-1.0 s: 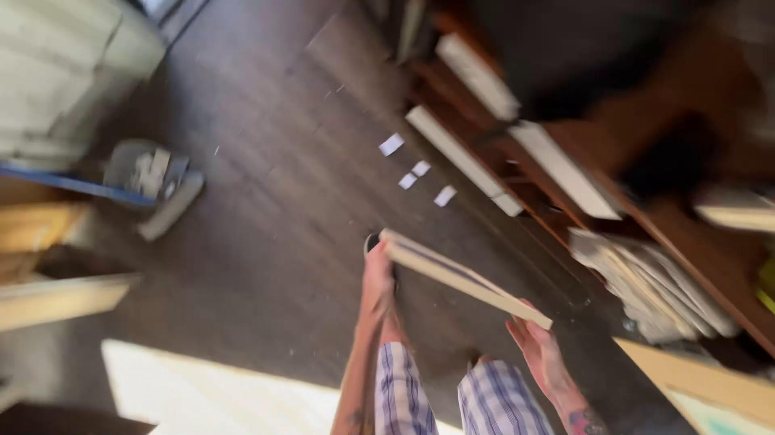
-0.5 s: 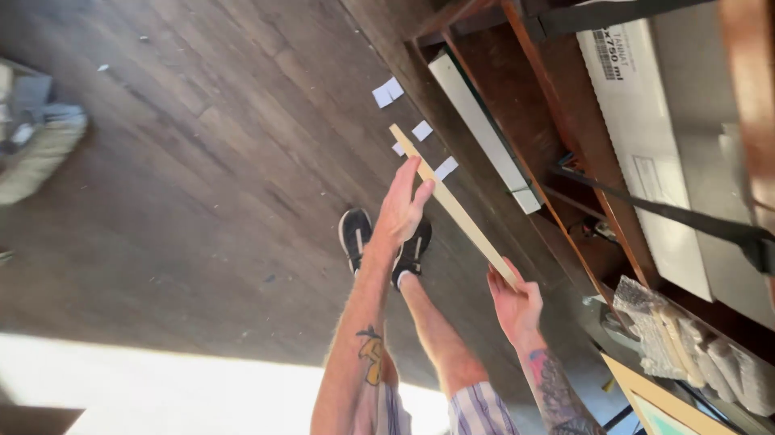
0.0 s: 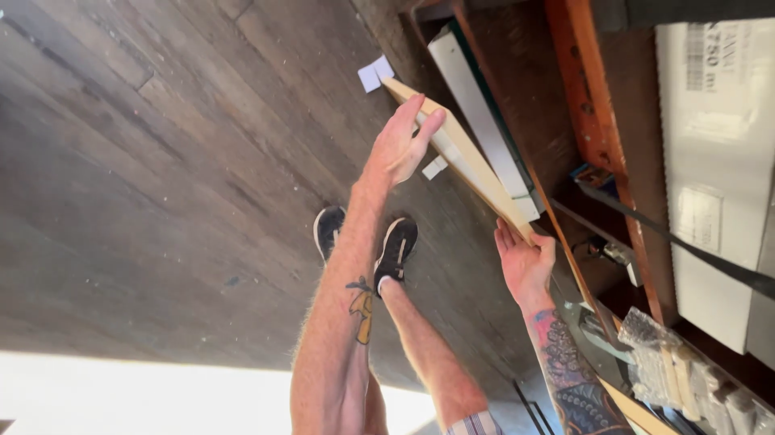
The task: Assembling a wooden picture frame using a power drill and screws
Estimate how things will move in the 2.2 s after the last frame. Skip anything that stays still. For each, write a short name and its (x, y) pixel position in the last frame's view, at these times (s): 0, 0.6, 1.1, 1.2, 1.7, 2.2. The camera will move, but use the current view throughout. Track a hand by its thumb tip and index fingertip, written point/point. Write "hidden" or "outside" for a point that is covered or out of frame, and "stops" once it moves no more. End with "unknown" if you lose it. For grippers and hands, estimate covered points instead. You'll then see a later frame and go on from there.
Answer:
light wooden picture frame with white panel: (458, 157) (482, 156) (490, 149) (495, 143) (500, 134) (492, 150)
left hand: (446, 112)/(424, 96) (457, 90)/(430, 83) (483, 76)/(448, 74) (493, 68)/(458, 64) (487, 69)/(469, 47) (417, 252)/(414, 277)
right hand: (535, 235)/(514, 219) (531, 227)/(508, 213) (548, 217)/(519, 201) (556, 210)/(526, 195) (572, 196)/(539, 182) (478, 319)/(481, 303)

